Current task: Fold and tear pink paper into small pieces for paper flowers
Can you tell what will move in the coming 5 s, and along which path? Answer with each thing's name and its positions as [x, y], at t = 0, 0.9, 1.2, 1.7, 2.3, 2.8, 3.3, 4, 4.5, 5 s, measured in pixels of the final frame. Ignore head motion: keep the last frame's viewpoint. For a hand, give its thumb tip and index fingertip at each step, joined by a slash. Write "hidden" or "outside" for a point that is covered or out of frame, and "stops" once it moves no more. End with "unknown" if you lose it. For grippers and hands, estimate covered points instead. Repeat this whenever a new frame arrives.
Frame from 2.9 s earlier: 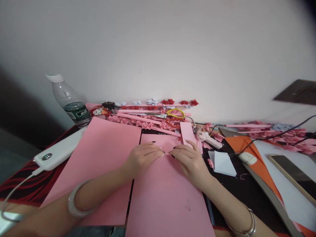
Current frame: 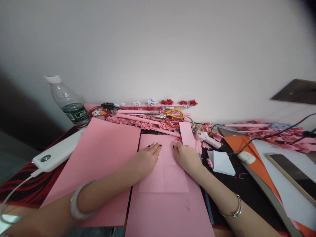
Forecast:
creased pink paper sheet: [163, 167] [162, 168] [163, 168] [161, 160] [161, 159] [160, 152] [161, 153] [155, 143] [155, 142] [154, 139]
pink paper half-sheet piece: hidden hidden hidden hidden hidden hidden hidden [171, 153] [181, 153] [165, 157]
left hand: [155, 156]/[161, 147] [154, 156]/[161, 147] [156, 155]/[161, 147] [155, 156]/[161, 148] [154, 156]/[160, 147] [153, 157]/[161, 147] [152, 154]/[161, 146] [154, 154]/[162, 146] [157, 153]/[163, 144] [153, 147]/[158, 140]
right hand: [177, 147]/[178, 149] [179, 152]/[180, 156] [178, 151]/[183, 160] [176, 149]/[179, 156] [179, 154]/[180, 160] [179, 150]/[181, 158] [178, 153]/[179, 158] [180, 156]/[181, 163] [189, 155]/[193, 164] [178, 150]/[182, 156]

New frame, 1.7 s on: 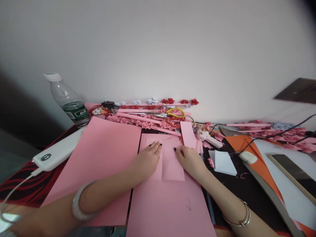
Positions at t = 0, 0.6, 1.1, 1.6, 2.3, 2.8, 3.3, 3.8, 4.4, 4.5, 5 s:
creased pink paper sheet: [163, 159] [162, 159] [162, 152] [163, 152] [156, 142] [156, 142] [156, 139] stops
pink paper half-sheet piece: hidden hidden hidden hidden [172, 153] [182, 152] [166, 156] [165, 158] [164, 158] [163, 158] [157, 160]
left hand: [156, 155]/[162, 147] [155, 155]/[161, 147] [154, 156]/[162, 146] [153, 154]/[162, 145] [156, 153]/[163, 145] [158, 152]/[164, 144] [154, 146]/[159, 140] [156, 153]/[161, 150] [153, 155]/[160, 149] stops
right hand: [178, 149]/[180, 156] [180, 154]/[181, 160] [180, 149]/[183, 158] [179, 153]/[180, 157] [181, 156]/[182, 163] [190, 155]/[195, 164] [180, 150]/[184, 156] [176, 147]/[179, 153] [178, 151]/[178, 155] [179, 153]/[179, 157] [180, 153]/[183, 163]

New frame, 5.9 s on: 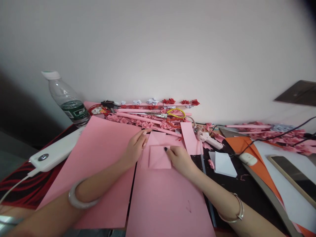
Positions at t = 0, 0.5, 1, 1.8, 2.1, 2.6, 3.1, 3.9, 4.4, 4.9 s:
creased pink paper sheet: [157, 140] [156, 144] [159, 140] [165, 155] [161, 156] [160, 157] [160, 157] [155, 157] [155, 154] hidden
small pink paper squares: hidden hidden hidden hidden hidden hidden hidden [170, 155] [178, 149] [159, 151]
left hand: [146, 132]/[152, 130] [156, 154]/[151, 161] [157, 156]/[153, 162] [154, 145]/[157, 145] [154, 146]/[157, 146] [151, 153]/[157, 150] [152, 153]/[158, 151] [153, 154]/[159, 148] [154, 149]/[159, 143] [151, 142]/[154, 132]
right hand: [168, 149]/[171, 160] [165, 137]/[167, 143] [170, 132]/[173, 139] [177, 150]/[181, 157] [176, 149]/[179, 154] [175, 150]/[175, 155] [174, 153]/[175, 159] [178, 152]/[179, 160] [186, 146]/[189, 157] [164, 149]/[167, 143]

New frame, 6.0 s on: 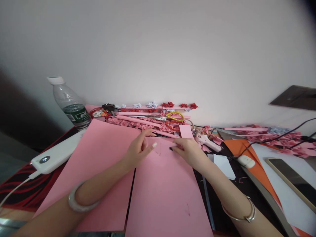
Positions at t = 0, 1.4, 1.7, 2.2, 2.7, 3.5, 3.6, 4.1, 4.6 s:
small pink paper squares: [159, 149] hidden [145, 130] [159, 142] [165, 152] [163, 151] [164, 151] [156, 143] [158, 147]
right hand: [174, 147]/[174, 151] [156, 161]/[163, 150] [157, 161]/[161, 152] [172, 151]/[170, 147] [171, 152]/[170, 144] [173, 151]/[166, 142] [172, 150]/[168, 145] [185, 140]/[189, 132] [189, 145]/[187, 139]

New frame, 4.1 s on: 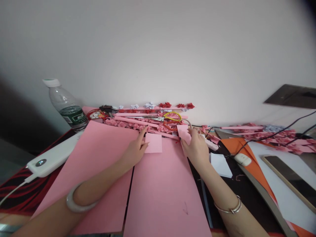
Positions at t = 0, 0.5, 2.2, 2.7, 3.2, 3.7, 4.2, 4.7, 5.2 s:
long folded pink paper strip: [184, 136] [183, 134] [165, 164] [165, 146] [164, 150] [165, 150] [165, 150] [165, 150] [164, 153]
left hand: [148, 144]/[149, 129] [149, 146]/[153, 138] [160, 152]/[158, 159] [156, 150]/[158, 146] [152, 152]/[153, 148] [153, 150]/[153, 151] [154, 150]/[154, 150] [154, 151]/[155, 149] [151, 149]/[151, 152]
right hand: [182, 139]/[185, 132] [186, 144]/[185, 139] [173, 150]/[180, 161] [179, 146]/[179, 148] [181, 153]/[178, 152] [181, 151]/[176, 149] [181, 151]/[177, 145] [180, 152]/[176, 146] [180, 150]/[186, 156]

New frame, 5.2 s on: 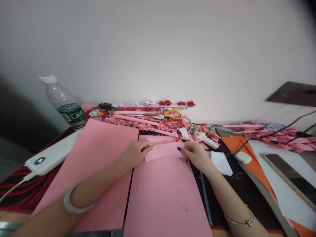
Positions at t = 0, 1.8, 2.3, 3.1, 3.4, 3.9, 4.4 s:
long folded pink paper strip: [164, 151] [171, 174] stops
right hand: [181, 148]/[187, 154] [176, 154]/[178, 164] [171, 164]/[163, 156] [171, 166]/[163, 158] [171, 166]/[163, 159] [172, 167]/[165, 163] [172, 168]/[165, 164]

